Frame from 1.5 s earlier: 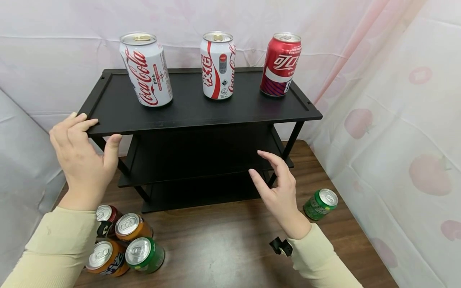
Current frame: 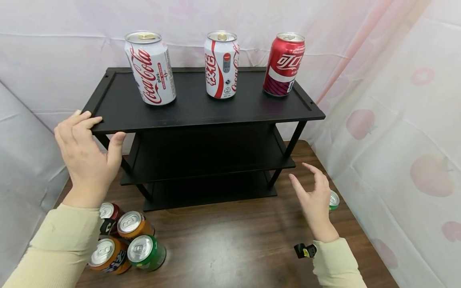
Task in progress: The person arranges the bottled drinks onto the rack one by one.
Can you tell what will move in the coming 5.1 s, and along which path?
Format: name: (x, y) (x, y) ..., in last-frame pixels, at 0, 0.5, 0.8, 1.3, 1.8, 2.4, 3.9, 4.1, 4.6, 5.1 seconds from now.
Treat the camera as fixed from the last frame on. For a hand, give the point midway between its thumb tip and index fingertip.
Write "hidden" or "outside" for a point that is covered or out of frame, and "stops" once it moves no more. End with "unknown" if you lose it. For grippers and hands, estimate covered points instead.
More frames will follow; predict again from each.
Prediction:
green Sprite can: (332, 202) (332, 202) (332, 202) (332, 202) (321, 205) (323, 208) (324, 203) (323, 200) (332, 195) hidden
right hand: (298, 171) (314, 176) (318, 180) (323, 188) (322, 193) (324, 201) (323, 193) (322, 190) (323, 183) (319, 174)

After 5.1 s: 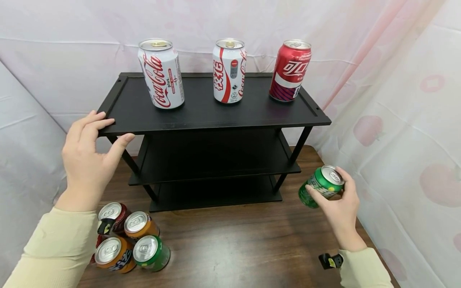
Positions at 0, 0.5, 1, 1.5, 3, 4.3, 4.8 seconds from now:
green Sprite can: (321, 186) (318, 181) (312, 174) (300, 167) (278, 145) stops
right hand: (324, 179) (320, 172) (313, 164) (299, 157) (277, 136) (275, 132) (278, 128)

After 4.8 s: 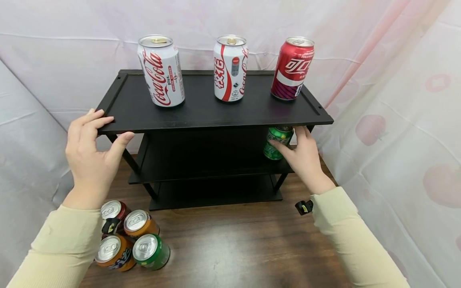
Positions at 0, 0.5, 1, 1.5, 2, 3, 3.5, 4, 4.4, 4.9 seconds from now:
green Sprite can: (151, 251) (151, 251) (151, 251) (151, 251) (151, 251) (151, 251) (151, 251) (161, 252) stops
left hand: (116, 125) (116, 124) (114, 125) (117, 144) (142, 179) (164, 236) (162, 247) (162, 253) (158, 256) (157, 255)
right hand: (279, 127) (290, 132) (318, 122) (317, 106) (314, 110) (317, 111) stops

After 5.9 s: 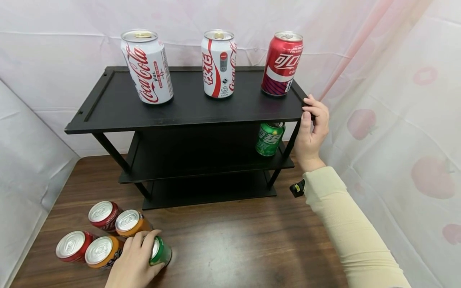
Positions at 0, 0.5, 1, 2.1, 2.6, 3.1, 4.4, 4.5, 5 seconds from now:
green Sprite can: (156, 250) (161, 246) (164, 240) (170, 221) (177, 207) (183, 194) (206, 155) (208, 154) (216, 146)
left hand: (161, 252) (166, 246) (169, 240) (175, 222) (180, 209) (186, 197) (210, 159) (212, 157) (222, 148)

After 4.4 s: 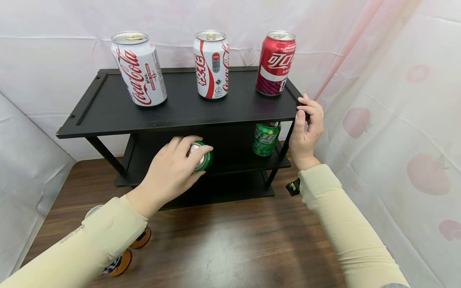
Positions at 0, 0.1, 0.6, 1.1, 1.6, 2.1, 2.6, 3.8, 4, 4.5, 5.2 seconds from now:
green Sprite can: (200, 157) (202, 155) (211, 147) stops
left hand: (205, 160) (207, 158) (217, 149) (220, 146) (222, 141) (222, 139) (222, 135) (210, 138) (207, 142) (197, 153) (188, 171)

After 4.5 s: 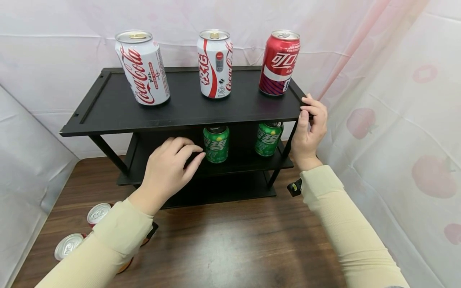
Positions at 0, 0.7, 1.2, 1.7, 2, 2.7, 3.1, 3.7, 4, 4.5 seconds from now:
left hand: (200, 153) (190, 170) (182, 188) (166, 205) (160, 209) (144, 216) (140, 223) (138, 226) (134, 226) (134, 228)

